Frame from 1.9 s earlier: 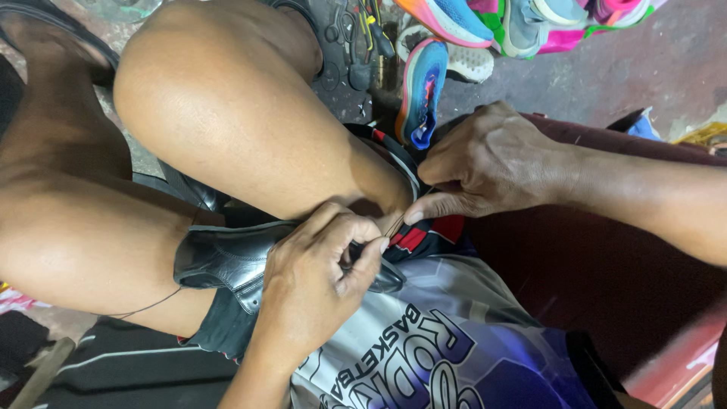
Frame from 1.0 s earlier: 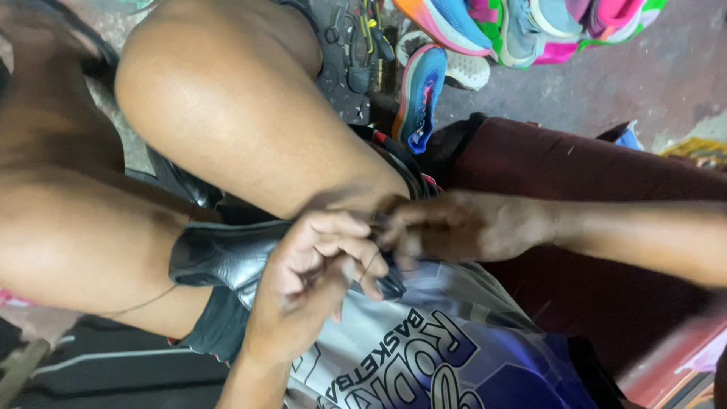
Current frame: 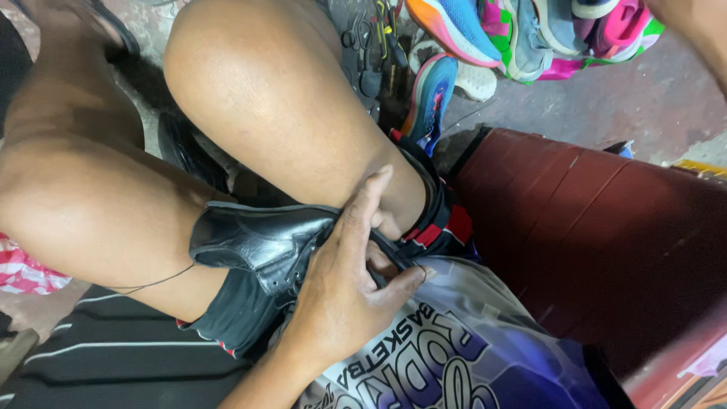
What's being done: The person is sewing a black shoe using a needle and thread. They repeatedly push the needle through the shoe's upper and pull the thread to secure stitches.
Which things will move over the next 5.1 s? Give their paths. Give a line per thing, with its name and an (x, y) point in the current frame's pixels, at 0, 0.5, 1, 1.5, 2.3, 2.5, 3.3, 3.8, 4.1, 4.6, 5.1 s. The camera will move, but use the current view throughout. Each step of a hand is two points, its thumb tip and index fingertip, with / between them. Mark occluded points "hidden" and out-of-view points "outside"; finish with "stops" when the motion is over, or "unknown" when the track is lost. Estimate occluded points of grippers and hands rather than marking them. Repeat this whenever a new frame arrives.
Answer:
black leather lace-up shoe: (290, 243) (289, 237) (294, 238) (255, 270) (275, 217) (274, 221) (235, 241) (251, 238) (258, 245) stops
wooden-handled sewing awl: (420, 225) (415, 229) (411, 233) (414, 206) (418, 154) (414, 164) (381, 192) (392, 186) (392, 201) (403, 204) (378, 214)
black sewing thread: (161, 281) (155, 270) (155, 270) (195, 275) (253, 281) (186, 300) (128, 323) (155, 310) (149, 305) (136, 293) (158, 279)
left hand: (422, 276)/(374, 161) (429, 261)/(374, 144) (231, 262)/(226, 249) (272, 296)/(261, 264) (267, 283)/(251, 272) (188, 314)/(190, 314) (110, 331)/(103, 375) (85, 355)/(94, 355) (244, 273)/(244, 261) (250, 264)/(242, 244) (252, 260)/(235, 238)
right hand: (615, 18)/(623, 36) (451, 240)/(429, 221) (398, 288)/(391, 215) (360, 258)/(324, 213) (380, 202)/(365, 160) (373, 212)/(362, 170) (346, 238)/(336, 186) (360, 237)/(348, 185) (360, 251)/(349, 202) (392, 277)/(352, 161) (357, 270)/(341, 195)

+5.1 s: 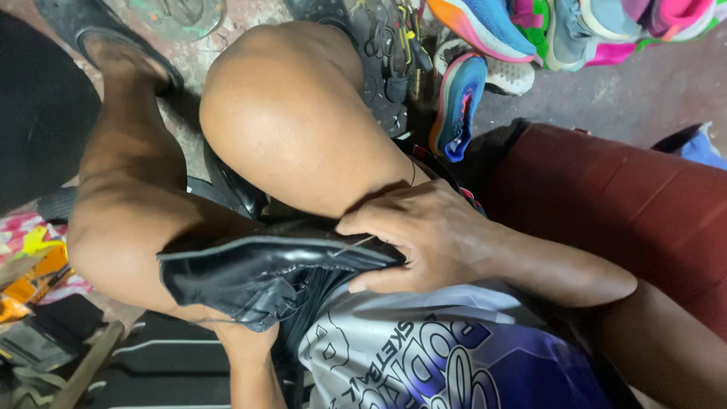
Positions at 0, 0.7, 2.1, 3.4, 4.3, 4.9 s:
black leather lace-up shoe: (273, 273) (267, 264) (247, 264) (285, 251) (259, 259) (264, 264)
wooden-handled sewing awl: (375, 239) (355, 226) (389, 216) (369, 267) (369, 252) (361, 238)
left hand: (276, 279)/(259, 260) (283, 273)/(282, 263) (370, 280)/(331, 230) (363, 292)/(326, 284) (364, 283)/(327, 250) (300, 305)/(255, 267)
right hand: (360, 292)/(338, 225) (352, 261)/(358, 225) (385, 192)/(378, 230) (422, 277)/(370, 263) (414, 268)/(365, 247) (396, 253)/(362, 234)

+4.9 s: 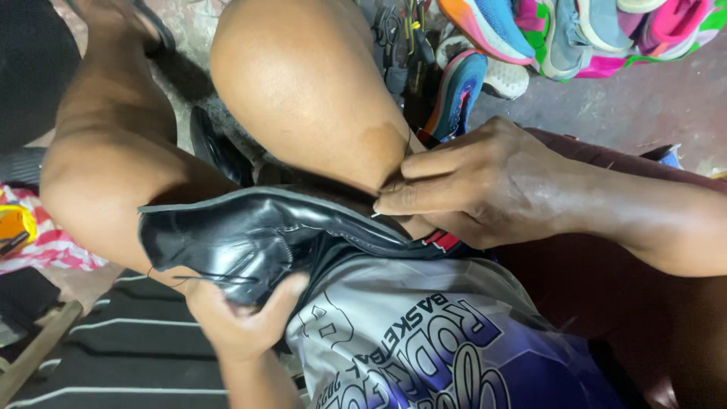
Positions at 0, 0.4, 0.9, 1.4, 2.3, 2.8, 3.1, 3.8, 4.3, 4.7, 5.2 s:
black leather lace-up shoe: (264, 239) (279, 237) (300, 239) (303, 243) (301, 241) (295, 236) (301, 240) (315, 225) stops
wooden-handled sewing awl: (382, 212) (385, 230) (391, 238) (397, 247) (394, 241) (393, 248) (404, 242) (439, 223) (441, 227) (441, 219) (447, 215)
black sewing thread: (152, 273) (152, 273) (152, 273) (152, 273) (152, 273) (152, 273) (152, 273) (152, 273) (152, 273) (179, 260) (180, 257)
left hand: (304, 282)/(259, 238) (344, 289)/(319, 229) (376, 270)/(353, 237) (382, 272)/(359, 237) (380, 263)/(362, 236) (380, 255)/(358, 228) (350, 284)/(331, 235) (136, 331)/(130, 329) (300, 276)/(299, 259) (283, 284)/(260, 271) (212, 270)/(222, 271)
right hand: (417, 231)/(384, 208) (422, 232)/(384, 219) (428, 264)/(393, 239) (421, 256)/(398, 244) (421, 254)/(398, 244) (411, 247)/(399, 245) (415, 242)/(407, 235) (443, 221)/(432, 220) (441, 228)/(431, 229) (438, 230)/(430, 228) (445, 234)/(431, 232)

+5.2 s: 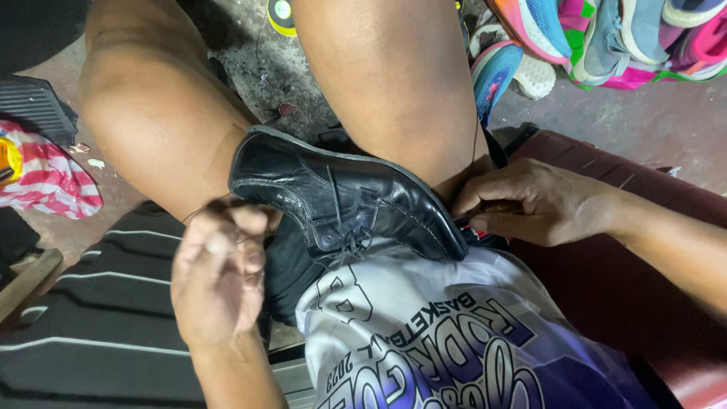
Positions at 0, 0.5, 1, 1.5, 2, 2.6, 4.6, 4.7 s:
black leather lace-up shoe: (346, 195) (339, 200) (328, 211) (328, 212) (324, 213) (317, 217) (324, 191) (319, 196)
wooden-handled sewing awl: (483, 209) (461, 222) (436, 226) (431, 219) (431, 218) (447, 225) hidden (626, 46)
black sewing thread: (210, 207) (201, 210) (188, 213) (189, 217) (186, 218) (210, 199) (199, 195) (190, 206)
left hand: (232, 229)/(242, 231) (310, 223)/(320, 209) (350, 223)/(355, 213) (345, 240)/(348, 217) (343, 238)/(344, 221) (324, 246)/(322, 224) (454, 263)/(438, 137) (456, 263)/(438, 137)
right hand: (477, 228)/(463, 225) (477, 228)/(451, 218) (471, 237)/(438, 223) (464, 261)/(438, 220) (451, 249)/(434, 216) (449, 228)/(484, 211) (526, 143)/(524, 125) (638, 69)/(626, 54)

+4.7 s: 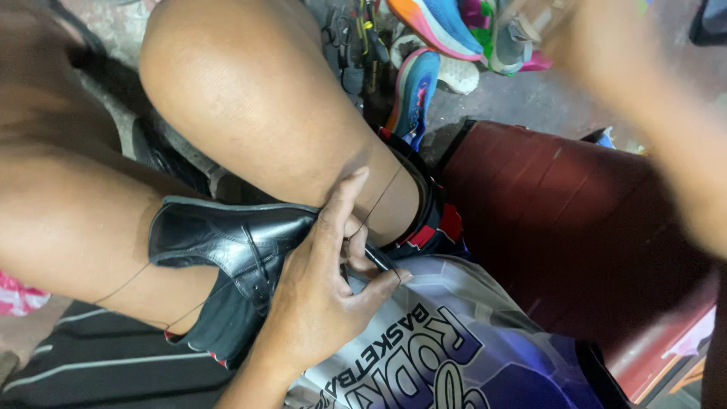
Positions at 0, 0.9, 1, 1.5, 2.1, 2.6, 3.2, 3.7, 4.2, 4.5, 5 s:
black leather lace-up shoe: (257, 242) (274, 243) (274, 243) (282, 239) (279, 242) (286, 239) (274, 246) (278, 245) (276, 247) (277, 256) (278, 255)
wooden-handled sewing awl: (529, 27) (424, 202) (413, 224) (415, 237) (409, 242) (411, 233) (404, 243) (403, 235) (421, 171) (380, 233) (380, 229)
black sewing thread: (125, 283) (125, 287) (125, 287) (134, 276) (146, 270) (122, 288) (128, 289) (133, 280) stops
left hand: (404, 279)/(354, 162) (225, 300)/(210, 276) (242, 311)/(216, 285) (198, 281)/(210, 281) (157, 303)/(124, 331) (192, 292)/(180, 289) (280, 266)/(274, 254) (263, 261)/(254, 259) (282, 276)/(269, 250) (293, 283)/(281, 264) (270, 334)/(278, 252)
right hand: (545, 46)/(531, 34) (420, 237)/(392, 195) (407, 260)/(389, 204) (382, 279)/(377, 216) (378, 282)/(368, 225) (386, 280)/(375, 222) (405, 288)/(373, 212) (403, 272)/(390, 226) (402, 185)/(416, 208) (354, 247)/(389, 252) (354, 236)/(379, 252)

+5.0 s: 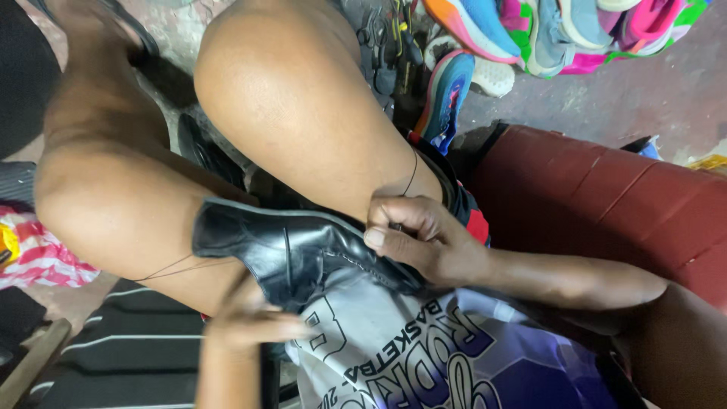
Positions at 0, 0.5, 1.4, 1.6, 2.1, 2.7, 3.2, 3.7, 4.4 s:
black leather lace-up shoe: (301, 250) (293, 265) (284, 256) (280, 258) (311, 257) stops
wooden-handled sewing awl: (398, 229) (411, 195) (344, 308) (362, 285) (397, 251) (399, 245) (408, 245) stops
left hand: (290, 323)/(301, 247) (305, 323)/(289, 257) (316, 328)/(291, 249) (339, 312)/(311, 250) (373, 302)/(369, 275) (383, 286)/(369, 268) (369, 294)/(368, 271) (382, 285)/(377, 268) (382, 283)/(374, 262)
right hand: (372, 236)/(396, 251) (437, 211)/(408, 192) (409, 311)/(351, 298) (433, 308)/(370, 276) (447, 282)/(395, 261) (435, 283)/(401, 255) (442, 270)/(407, 251) (442, 268)/(409, 252) (446, 275)/(419, 257)

